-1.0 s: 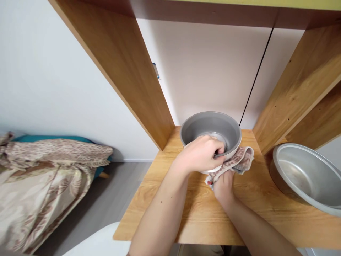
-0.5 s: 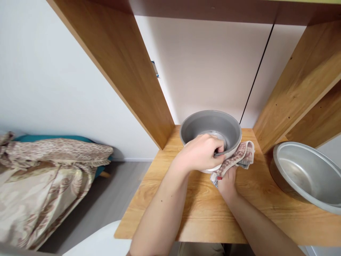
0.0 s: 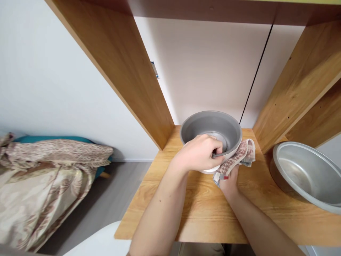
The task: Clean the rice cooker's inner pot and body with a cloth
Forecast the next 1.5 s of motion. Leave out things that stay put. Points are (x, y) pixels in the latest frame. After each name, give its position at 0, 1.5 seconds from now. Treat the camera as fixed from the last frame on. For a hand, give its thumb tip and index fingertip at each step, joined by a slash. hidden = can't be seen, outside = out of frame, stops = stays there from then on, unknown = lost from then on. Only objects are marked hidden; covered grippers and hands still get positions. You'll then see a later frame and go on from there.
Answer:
left hand: (219, 157)/(213, 157) (227, 153)/(220, 158)

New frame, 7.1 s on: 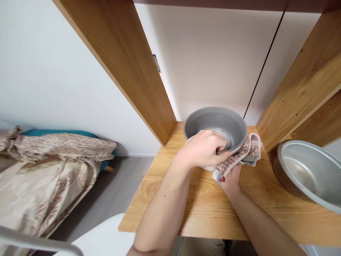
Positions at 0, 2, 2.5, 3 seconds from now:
left hand: (228, 152)/(213, 154) (234, 152)/(221, 159) (236, 152)/(222, 159) (237, 151)/(222, 158)

